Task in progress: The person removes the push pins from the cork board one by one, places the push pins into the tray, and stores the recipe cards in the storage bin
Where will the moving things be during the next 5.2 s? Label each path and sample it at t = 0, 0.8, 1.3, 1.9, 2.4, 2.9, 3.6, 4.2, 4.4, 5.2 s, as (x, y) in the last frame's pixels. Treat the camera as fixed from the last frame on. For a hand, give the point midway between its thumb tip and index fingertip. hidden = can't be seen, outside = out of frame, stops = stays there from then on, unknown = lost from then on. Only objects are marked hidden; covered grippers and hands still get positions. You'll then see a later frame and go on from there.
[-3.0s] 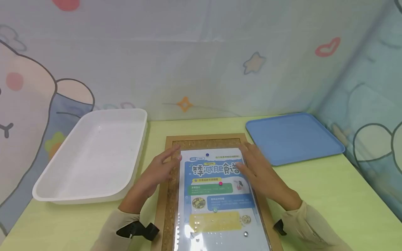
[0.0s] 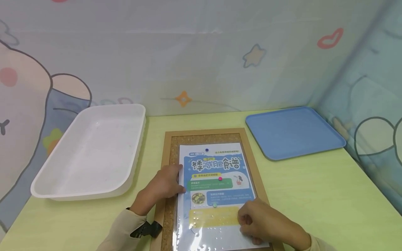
silver push pin: hidden hidden hidden (255, 188) (277, 153) hidden hidden hidden hidden hidden
right hand: (239, 225) (242, 223) (242, 223) (249, 186) (270, 153) (278, 141) (280, 135) stops

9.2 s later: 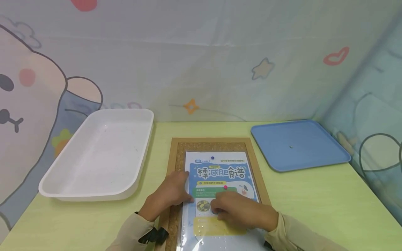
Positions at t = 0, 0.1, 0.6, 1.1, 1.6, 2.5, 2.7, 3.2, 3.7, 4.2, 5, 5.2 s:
right hand: (215, 211) (215, 211) (215, 209) (216, 208) (218, 209) (219, 208) (218, 206) (232, 184) (263, 157) (282, 151) (290, 151) (290, 150)

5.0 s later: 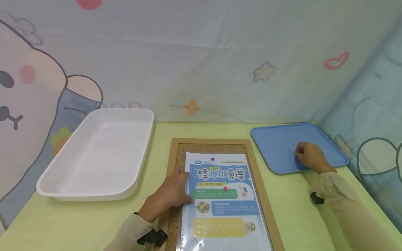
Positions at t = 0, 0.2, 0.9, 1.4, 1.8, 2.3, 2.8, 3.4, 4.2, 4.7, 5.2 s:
right hand: (289, 153) (289, 152) (291, 150) (291, 149) (290, 150) (287, 149) (279, 147) (258, 152) (233, 169) (222, 179) (219, 185)

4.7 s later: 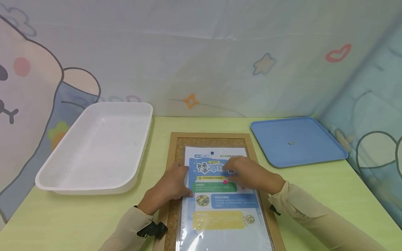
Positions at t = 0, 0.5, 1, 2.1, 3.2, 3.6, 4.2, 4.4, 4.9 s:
right hand: (221, 173) (218, 179) (218, 182) (219, 180) (220, 179) (221, 179) (221, 179) (223, 177) (236, 167)

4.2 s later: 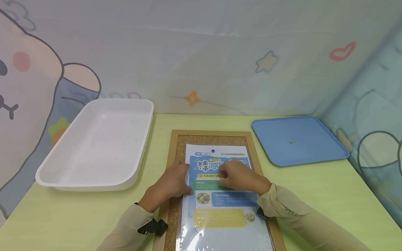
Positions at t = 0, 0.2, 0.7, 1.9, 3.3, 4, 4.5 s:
right hand: (222, 178) (224, 175) (237, 165) (287, 146) (288, 146) (274, 139) unknown

